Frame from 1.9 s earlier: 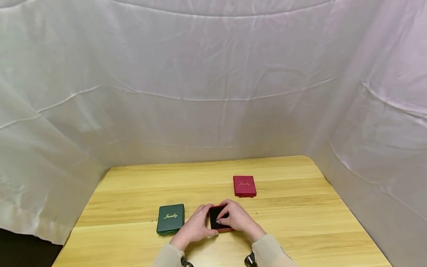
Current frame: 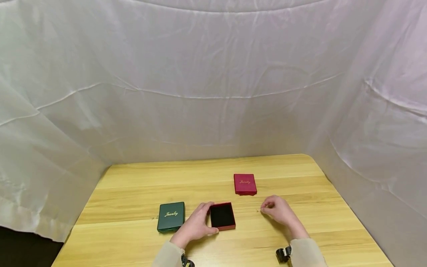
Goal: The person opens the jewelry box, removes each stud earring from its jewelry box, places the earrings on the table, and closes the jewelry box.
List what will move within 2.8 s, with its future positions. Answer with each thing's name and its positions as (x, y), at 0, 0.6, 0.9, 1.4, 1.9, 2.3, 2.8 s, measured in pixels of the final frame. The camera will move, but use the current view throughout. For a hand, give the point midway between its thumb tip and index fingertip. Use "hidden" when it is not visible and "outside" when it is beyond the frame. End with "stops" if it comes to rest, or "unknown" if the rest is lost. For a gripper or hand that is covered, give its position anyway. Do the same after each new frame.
right hand: (263, 209) (264, 211) (264, 211) (265, 205) (258, 191) (254, 186) (250, 184)

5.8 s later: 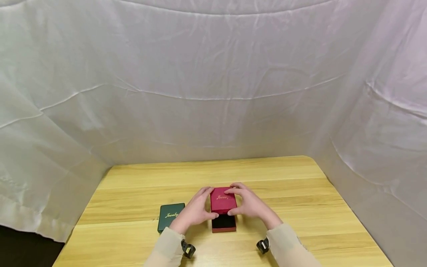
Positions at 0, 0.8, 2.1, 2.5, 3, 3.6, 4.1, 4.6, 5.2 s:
red jewelry box lid with gold lettering: (223, 199) (223, 210) (223, 214) (223, 214) (223, 215) (223, 216) (223, 216) (223, 216) (227, 215)
red jewelry box base with black insert: (223, 221) (223, 221) (223, 221) (223, 221) (223, 221) (223, 221) (223, 221) (223, 221) (227, 230)
left hand: (217, 200) (217, 211) (218, 216) (218, 217) (218, 217) (218, 218) (218, 219) (217, 213) (220, 212)
right hand: (227, 202) (227, 213) (227, 218) (227, 219) (227, 219) (227, 221) (228, 222) (226, 219) (231, 215)

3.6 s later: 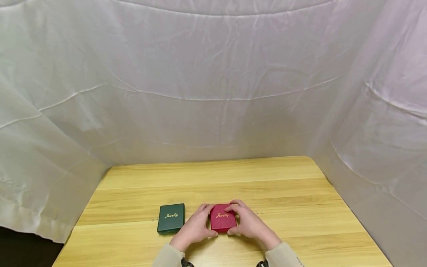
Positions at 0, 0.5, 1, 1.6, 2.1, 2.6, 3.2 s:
red jewelry box lid with gold lettering: (223, 217) (223, 217) (223, 216) (226, 215) (235, 210) stops
red jewelry box base with black insert: (223, 232) (223, 232) (223, 232) (227, 230) (236, 225) (239, 223) (239, 223)
left hand: (218, 218) (218, 219) (216, 214) (220, 212) (229, 208) (232, 207) (232, 207)
right hand: (227, 221) (227, 222) (226, 219) (230, 215) (239, 210) (243, 207) (243, 207)

